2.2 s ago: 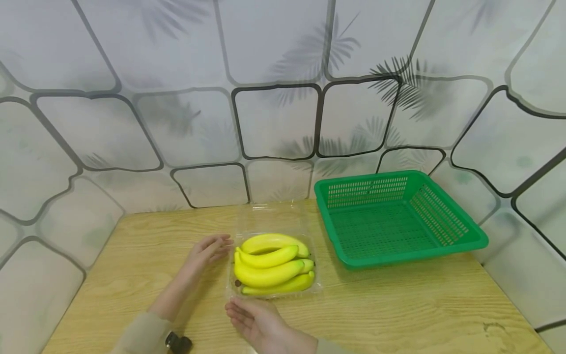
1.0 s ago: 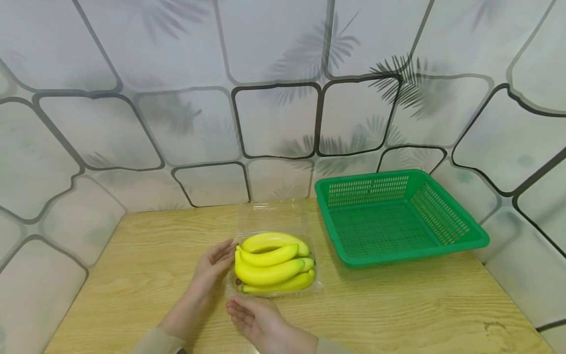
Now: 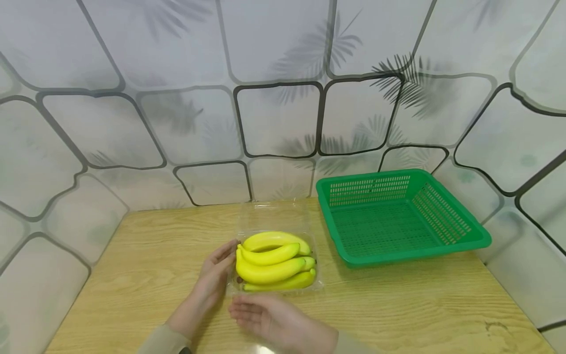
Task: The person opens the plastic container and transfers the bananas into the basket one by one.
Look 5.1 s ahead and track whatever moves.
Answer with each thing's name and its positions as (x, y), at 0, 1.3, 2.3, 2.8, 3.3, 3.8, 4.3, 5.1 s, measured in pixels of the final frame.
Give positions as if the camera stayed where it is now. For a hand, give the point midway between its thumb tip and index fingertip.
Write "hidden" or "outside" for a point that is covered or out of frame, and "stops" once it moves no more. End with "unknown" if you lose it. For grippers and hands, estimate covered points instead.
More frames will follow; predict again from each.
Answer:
right hand: (237, 298) (256, 252) (265, 262) (269, 270) (271, 272) stops

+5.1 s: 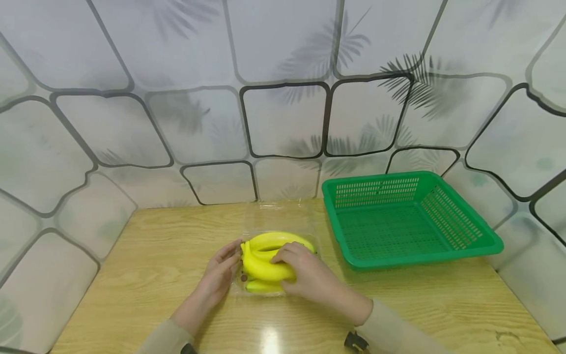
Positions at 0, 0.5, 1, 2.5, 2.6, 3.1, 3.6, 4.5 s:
yellow banana: (272, 272) (274, 259) (286, 238) (364, 207) (368, 208) (380, 220) (381, 227) (383, 252)
right hand: (277, 272) (283, 262) (298, 242) (372, 212) (376, 214) (387, 225) (388, 230) (386, 236)

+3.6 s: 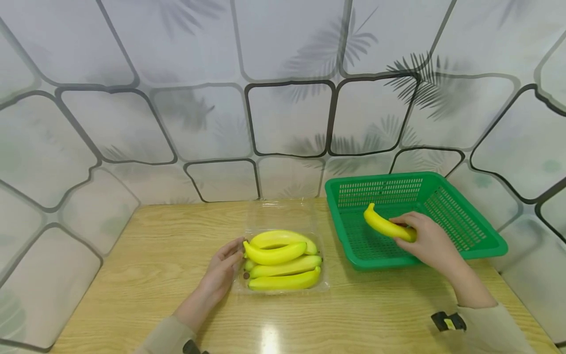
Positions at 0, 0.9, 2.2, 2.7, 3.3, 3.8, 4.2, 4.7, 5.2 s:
yellow banana: (386, 227) (389, 253) (396, 254) stops
right hand: (391, 230) (389, 236) (371, 223) (359, 219) (336, 223) (316, 225) (302, 231) (287, 239) (278, 247)

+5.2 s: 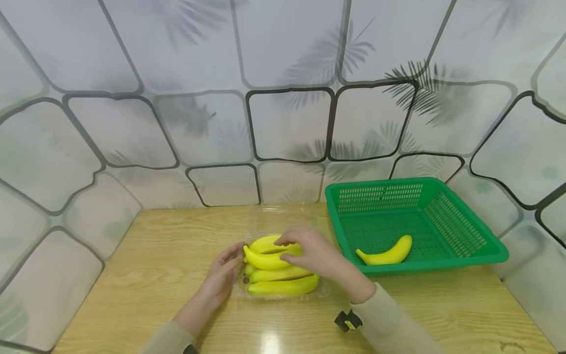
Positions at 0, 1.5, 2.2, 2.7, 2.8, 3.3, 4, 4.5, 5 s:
yellow banana: (273, 262) (274, 261) (274, 260) (275, 254) (276, 253) (288, 238) (314, 226) (336, 220) (356, 220)
right hand: (278, 251) (280, 261) (280, 260) (282, 254) (283, 252) (295, 240) (321, 228) (343, 223) (362, 223)

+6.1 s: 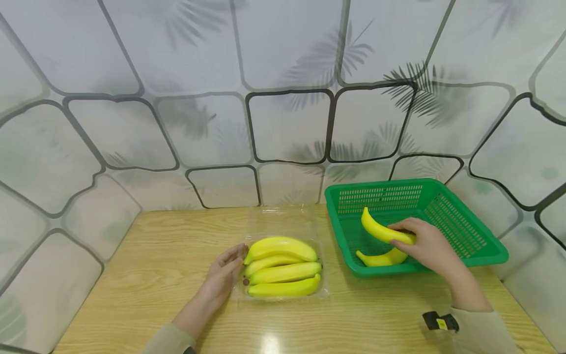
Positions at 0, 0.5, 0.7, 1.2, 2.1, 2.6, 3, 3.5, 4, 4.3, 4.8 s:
yellow banana: (383, 232) (382, 245) (373, 242) (369, 234) stops
right hand: (388, 236) (392, 241) (391, 241) (384, 235) (357, 228) (343, 229) (334, 230) (322, 233) (307, 237) (299, 239) (291, 241)

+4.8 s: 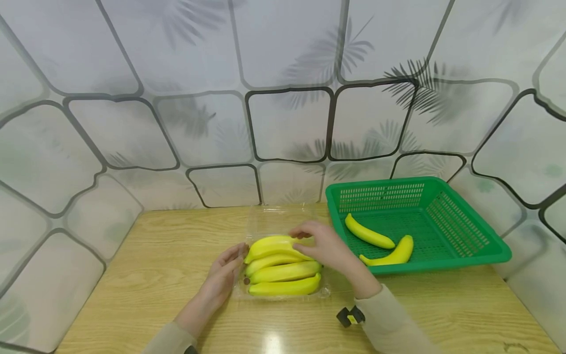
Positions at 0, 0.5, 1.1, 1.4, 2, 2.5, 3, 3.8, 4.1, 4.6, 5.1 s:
yellow banana: (280, 244) (280, 244) (280, 244) (280, 244) (280, 245) (280, 244) (280, 245) (282, 237) (286, 231) (296, 224) (309, 217)
right hand: (291, 240) (285, 240) (284, 242) (284, 243) (285, 244) (285, 244) (284, 243) (288, 237) (293, 231) (305, 224) (320, 218)

